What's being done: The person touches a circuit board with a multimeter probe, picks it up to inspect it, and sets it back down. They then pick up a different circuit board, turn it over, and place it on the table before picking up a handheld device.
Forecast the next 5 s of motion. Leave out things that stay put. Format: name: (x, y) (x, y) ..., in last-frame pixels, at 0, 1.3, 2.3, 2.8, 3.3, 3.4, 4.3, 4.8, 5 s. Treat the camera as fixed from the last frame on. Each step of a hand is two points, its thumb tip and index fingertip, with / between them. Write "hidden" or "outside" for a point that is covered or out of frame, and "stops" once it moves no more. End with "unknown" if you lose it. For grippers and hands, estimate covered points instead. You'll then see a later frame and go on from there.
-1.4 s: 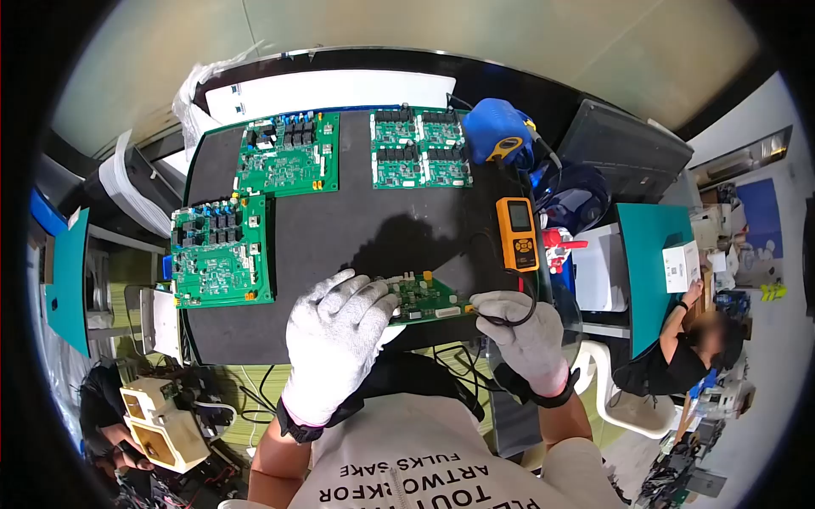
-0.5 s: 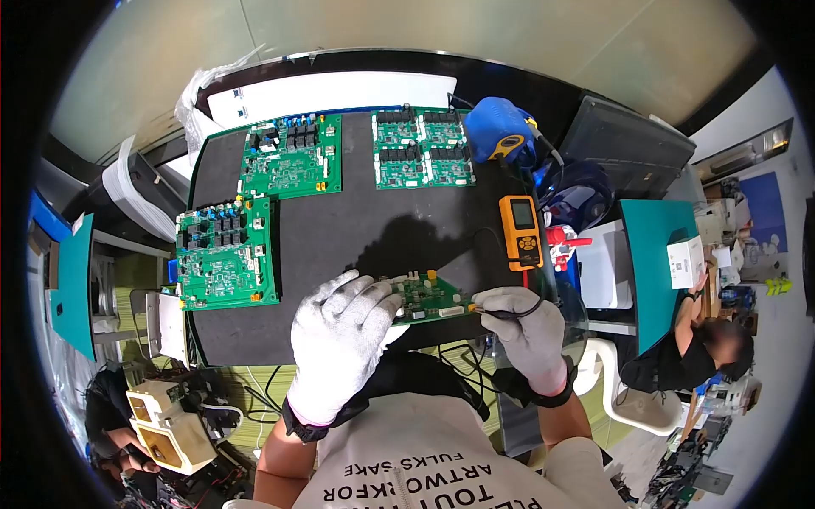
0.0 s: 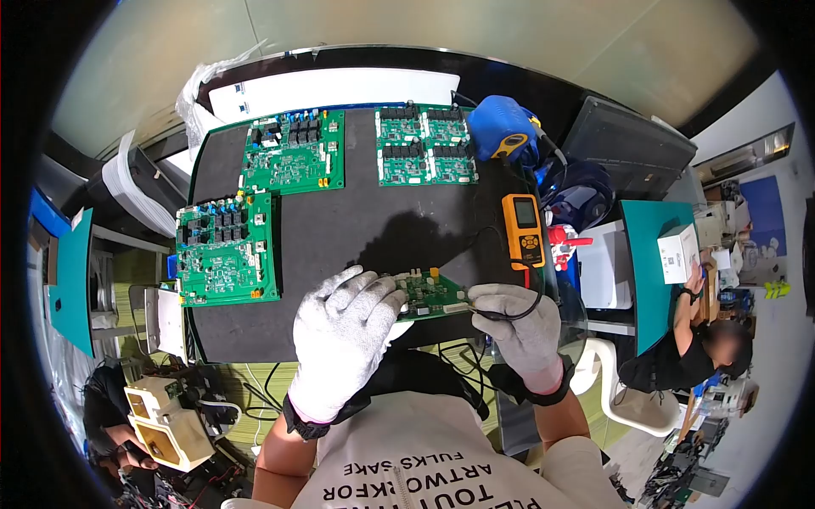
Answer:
test probe with black cable: (489, 313) (484, 313) (481, 318) (480, 323) (482, 323) (482, 322) (479, 327) stops
right hand: (472, 318)/(480, 305) (469, 320)/(474, 306) (465, 322)/(470, 310) (461, 329)/(471, 311) (468, 327)/(472, 316) (468, 327)/(472, 317) (463, 333)/(470, 322) (458, 337)/(467, 322) (457, 336)/(466, 322)

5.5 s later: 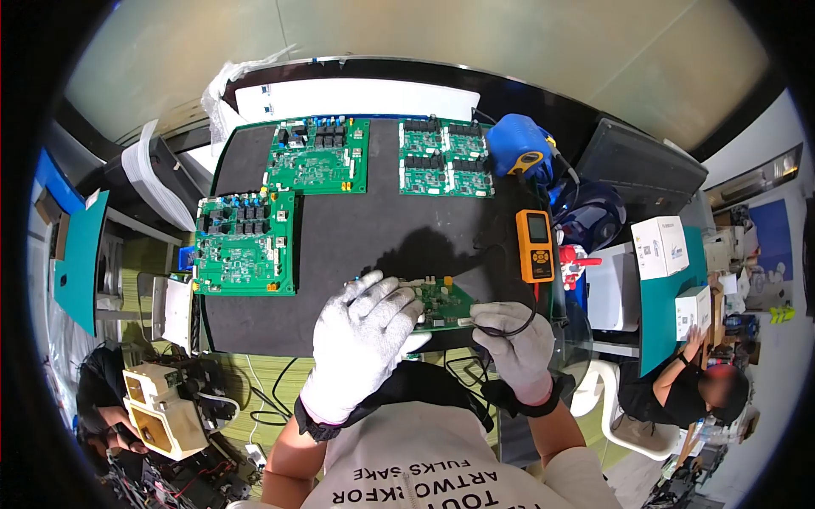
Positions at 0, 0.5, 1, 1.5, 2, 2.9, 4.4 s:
large green circuit board: (425, 304) (409, 304) (410, 309) stops
left hand: (408, 333)/(415, 307) (349, 322)/(349, 291) (348, 322)/(355, 301) (351, 328)/(355, 305) stops

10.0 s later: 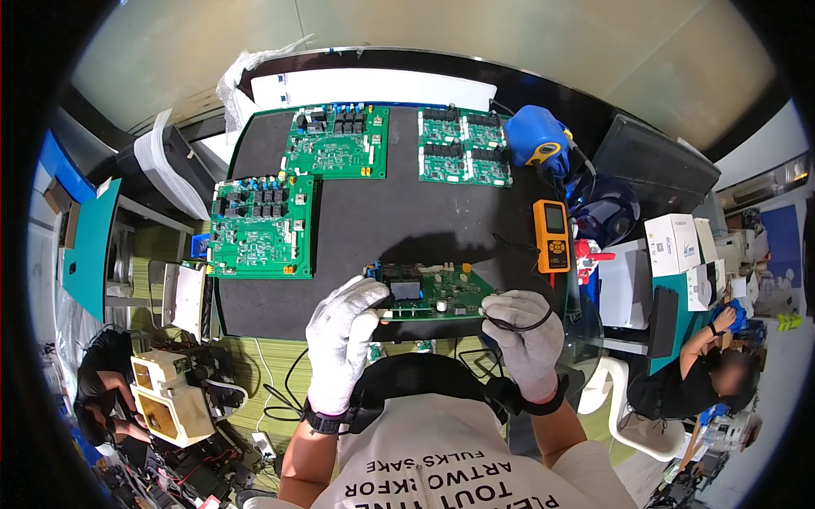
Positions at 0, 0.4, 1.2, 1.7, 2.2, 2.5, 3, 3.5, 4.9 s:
large green circuit board: (430, 291) (431, 292) (419, 284) (417, 294) (419, 314) (418, 331) (423, 324) (431, 297) (422, 289)
test probe with black cable: (500, 322) (499, 321) (501, 304) (499, 317) (518, 349) (522, 305) (552, 269) (561, 260) (483, 250)
left hand: (377, 313)/(380, 292) (377, 315)/(380, 294) (347, 319)/(331, 288) (434, 331)/(448, 332) (426, 348)/(441, 350) (427, 382)/(434, 374) (388, 364)/(392, 359) (384, 309)/(390, 304) (360, 285)/(358, 266)
right hand: (478, 326)/(490, 315) (477, 325)/(490, 314) (485, 309)/(493, 298) (480, 321)/(488, 308) (497, 357)/(503, 352) (511, 315)/(513, 301) (546, 276)/(543, 264) (556, 265)/(556, 251) (466, 260)/(462, 252)

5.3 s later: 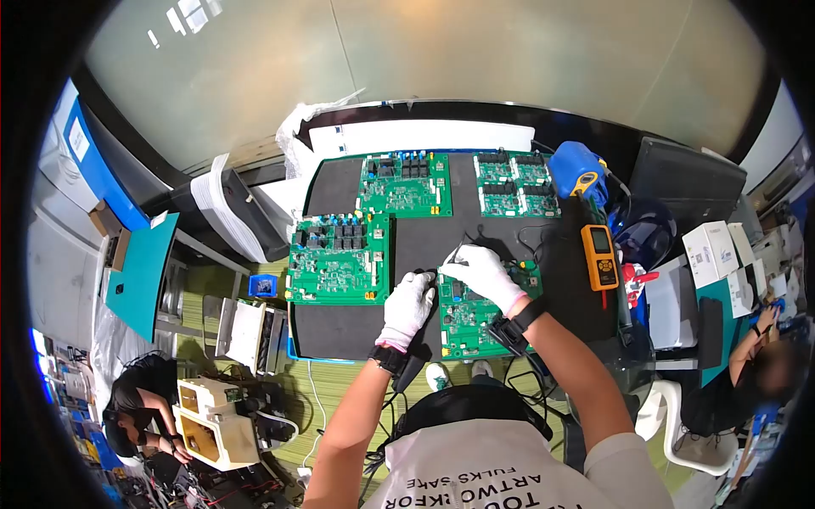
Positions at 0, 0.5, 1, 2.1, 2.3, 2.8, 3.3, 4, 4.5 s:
test probe with black cable: (455, 260) (448, 266) (447, 267) (452, 269) (452, 268) (446, 275) stops
right hand: (445, 268)/(450, 266) (439, 272)/(455, 273) (439, 275)/(451, 273) (444, 278)/(447, 273) stops

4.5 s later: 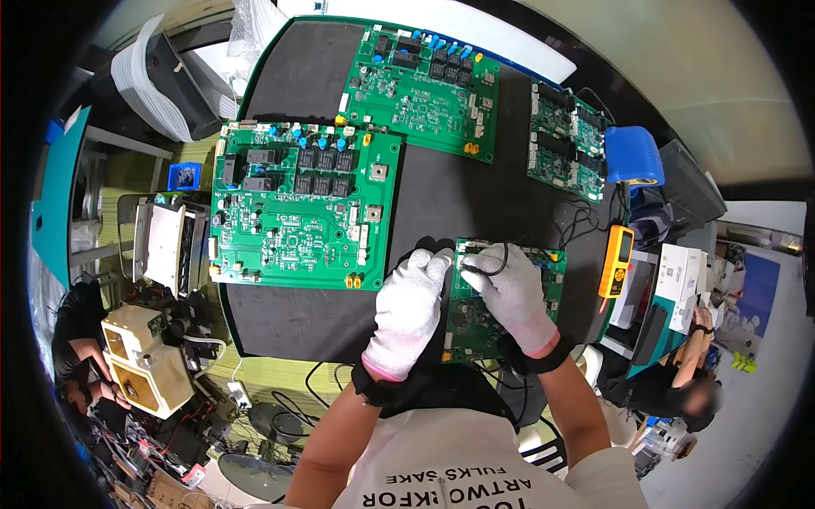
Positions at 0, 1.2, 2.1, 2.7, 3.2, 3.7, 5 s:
right hand: (469, 272)/(471, 263) (467, 271)/(468, 260) (467, 271)/(470, 258) (470, 268)/(473, 255) (470, 268)/(469, 254) (466, 266)/(472, 253) (471, 259)/(471, 245)

